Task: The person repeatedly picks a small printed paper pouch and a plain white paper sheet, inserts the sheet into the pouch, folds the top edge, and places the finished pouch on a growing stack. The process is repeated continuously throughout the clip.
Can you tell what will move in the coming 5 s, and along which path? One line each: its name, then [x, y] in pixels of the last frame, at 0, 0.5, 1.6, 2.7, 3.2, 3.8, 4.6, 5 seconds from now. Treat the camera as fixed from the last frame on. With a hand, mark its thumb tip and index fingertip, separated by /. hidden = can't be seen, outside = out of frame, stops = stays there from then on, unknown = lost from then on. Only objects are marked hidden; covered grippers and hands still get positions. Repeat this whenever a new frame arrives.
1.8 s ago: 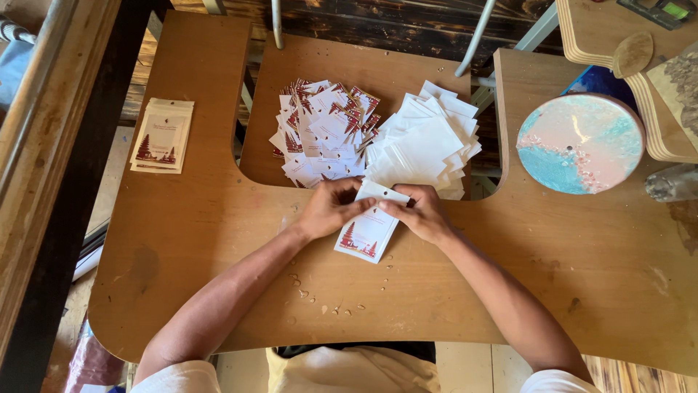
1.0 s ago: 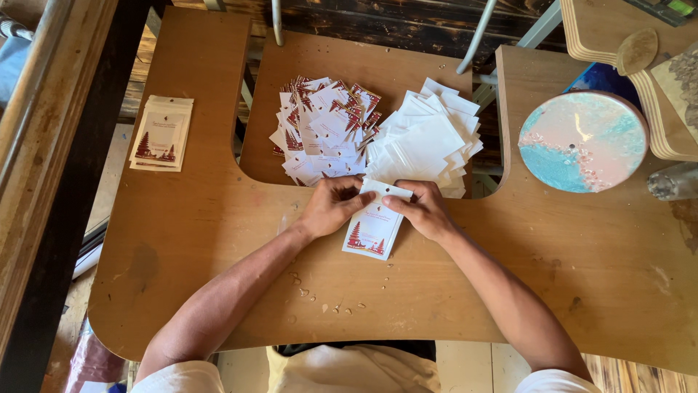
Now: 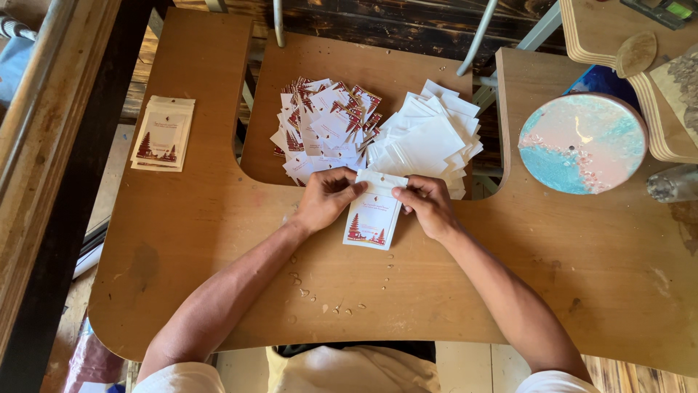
clear-front pouch with printed card: [374, 210] [379, 218] [374, 210] [155, 130] [164, 126] [162, 122] [161, 129] [161, 129]
left hand: [365, 184]/[366, 186] [376, 195]/[376, 196] [360, 179]/[350, 198] [135, 119]/[124, 88] [194, 140]/[170, 115] [192, 126]/[164, 95] [312, 159]/[307, 121] [368, 163]/[371, 130]
right hand: [394, 191]/[400, 199] [389, 196]/[395, 205] [397, 188]/[400, 200] [409, 183]/[398, 185] [406, 186]/[395, 186] [405, 188]/[395, 188] [400, 185]/[391, 187] [390, 191]/[382, 190]

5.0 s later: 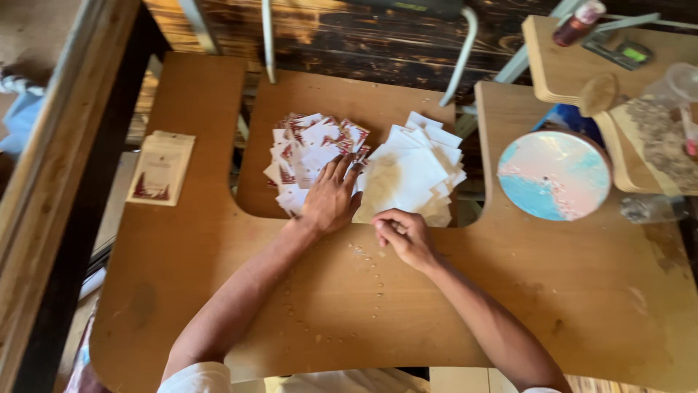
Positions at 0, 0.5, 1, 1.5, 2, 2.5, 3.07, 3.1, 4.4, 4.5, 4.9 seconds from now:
white plastic zip pouch: [412, 178] [412, 178] [429, 172] [407, 192] [383, 186] [385, 191] [371, 201] [370, 202] [359, 215] [358, 216] [339, 218]
left hand: [358, 195]/[359, 165] [366, 203]/[368, 182] [367, 201]/[371, 184] [382, 207]/[394, 188] [377, 197]/[376, 196] [396, 223]/[394, 210] [396, 239]/[406, 203] [395, 238]/[406, 202] [386, 246]/[379, 197] [385, 249]/[379, 200] [371, 241]/[361, 205]
right hand: [378, 224]/[371, 223] [426, 183]/[446, 161] [451, 171]/[456, 168] [435, 175]/[436, 178] [400, 207]/[393, 197] [396, 214]/[392, 213] [398, 222]/[395, 228] [397, 222]/[394, 228] [382, 220]/[389, 232] [382, 221]/[387, 232] [371, 196]/[368, 198]

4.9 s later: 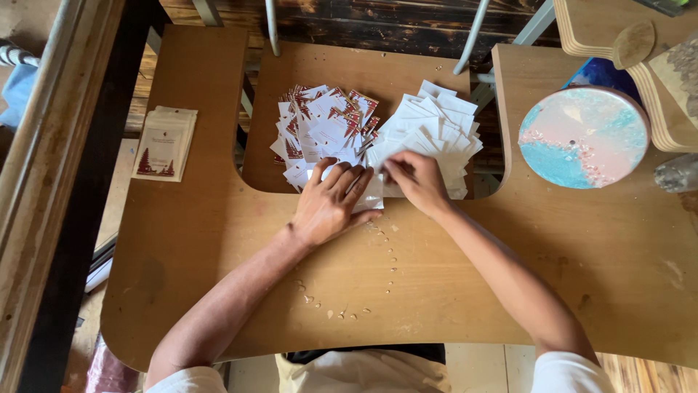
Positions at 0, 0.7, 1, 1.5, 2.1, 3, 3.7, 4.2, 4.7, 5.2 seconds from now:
white plastic zip pouch: [349, 188] [340, 189] [342, 190] [343, 186] [346, 191] [355, 198] [359, 199] [367, 191] [371, 200] [377, 205]
card with red temple print: hidden [340, 138] [356, 132] [412, 164] [397, 194] [404, 206] [397, 208] [401, 202] [401, 208] [398, 209]
left hand: [383, 211]/[371, 172] [374, 210]/[362, 168] [376, 212]/[364, 168] [377, 209]/[363, 164] [379, 216]/[367, 166] [385, 230]/[379, 179] [391, 235]/[386, 185] [345, 173]/[341, 160] [362, 194]/[351, 178] [374, 207]/[363, 191]
right hand: [382, 166]/[379, 169] [337, 148]/[336, 131] [366, 136]/[360, 132] [438, 164]/[429, 159] [402, 202]/[411, 167] [398, 204]/[393, 205] [393, 206]/[392, 199] [398, 198]/[399, 202] [393, 201]/[398, 206] [394, 206]/[404, 210]

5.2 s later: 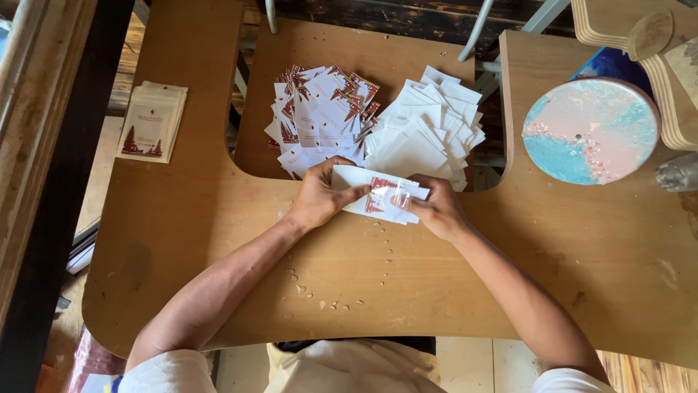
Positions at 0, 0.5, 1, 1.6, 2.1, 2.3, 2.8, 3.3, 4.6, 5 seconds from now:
white plastic zip pouch: [374, 193] [377, 201] [374, 194] [383, 205] [381, 188] [377, 199] [365, 229] [382, 219] [386, 209] [355, 186]
card with red temple print: [396, 199] [390, 204] [385, 196] [376, 204] [374, 191] [372, 204] [363, 234] [380, 226] [384, 215] [352, 193]
left hand: [371, 195]/[360, 178] [372, 205]/[367, 188] [365, 194]/[361, 183] [375, 205]/[371, 192] [364, 184]/[363, 181] [372, 196]/[373, 199] [381, 202]/[374, 210] [377, 196]/[371, 201] [373, 189]/[373, 188] [336, 163]/[339, 161]
right hand: [392, 195]/[402, 200] [386, 204]/[399, 206] [404, 200]/[418, 214] [387, 212]/[402, 208] [411, 177]/[404, 178] [410, 178]/[406, 179] [385, 205]/[388, 205] [390, 198]/[393, 202] [396, 193]/[400, 196] [399, 185]/[395, 190]

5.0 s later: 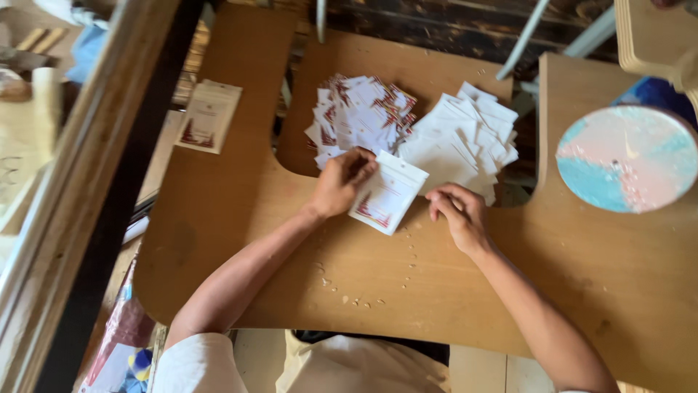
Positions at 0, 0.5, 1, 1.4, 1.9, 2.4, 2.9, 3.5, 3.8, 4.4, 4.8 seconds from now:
white plastic zip pouch: [388, 192] [222, 118] [216, 113] [214, 114] stops
card with red temple print: [385, 199] [220, 125] [216, 123] [212, 121] stops
white plastic zip pouch: hidden [441, 173] [441, 173] [441, 173] [441, 173] [441, 173] [441, 173] [453, 175] [470, 166] [442, 192] [446, 200]
card with red temple print: hidden hidden hidden hidden hidden hidden hidden [401, 130] [405, 115] [448, 140] [452, 140]
left hand: [373, 168]/[377, 167] [203, 92]/[206, 84] [240, 124]/[202, 98] [236, 119]/[199, 101] [274, 120]/[237, 83] [388, 134]/[362, 100] [375, 124]/[370, 111] [396, 136]/[405, 127] [402, 135]/[404, 110] [435, 177]/[443, 137] [437, 185]/[446, 138]
right hand: [431, 195]/[427, 200] [430, 203]/[424, 204] [431, 202]/[425, 202] [431, 203]/[425, 203] [429, 201]/[424, 201] [429, 201]/[423, 201] [443, 191]/[437, 186] [461, 182]/[479, 161] [482, 169]/[492, 164] [464, 187]/[466, 187] [497, 176]/[472, 167]

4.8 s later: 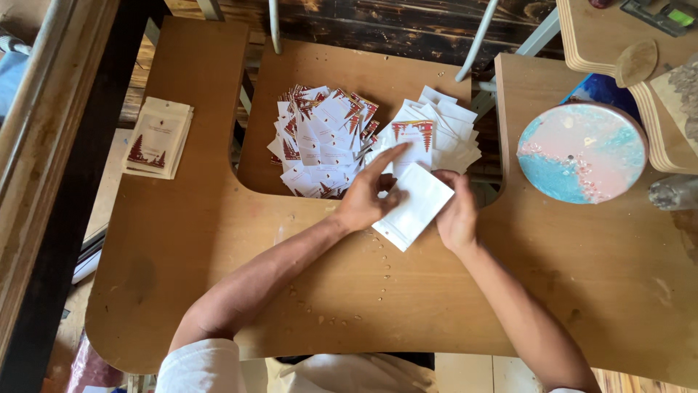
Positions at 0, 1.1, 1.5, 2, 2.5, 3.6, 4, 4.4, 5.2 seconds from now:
white plastic zip pouch: [412, 206] [387, 170] [393, 196] [389, 204] [386, 193] [388, 182] [389, 178] [389, 182] [390, 184]
card with red temple print: [412, 146] [417, 186] [417, 184] [414, 191] [418, 190] [437, 182] [438, 189] [422, 200] [422, 203]
left hand: [402, 193]/[406, 145] [373, 155]/[351, 128] [407, 217]/[402, 177] [398, 252]/[388, 203] [402, 239]/[400, 180] [403, 221]/[397, 157] [405, 213]/[399, 152] [403, 219]/[400, 155] [397, 226]/[405, 164]
right hand: [460, 179]/[436, 171] [411, 194]/[414, 203] [420, 191]/[423, 199] [414, 198]/[418, 207] [419, 193]/[421, 200] [442, 189]/[438, 186] [445, 191]/[447, 167] [428, 200]/[425, 176] [426, 200]/[420, 178]

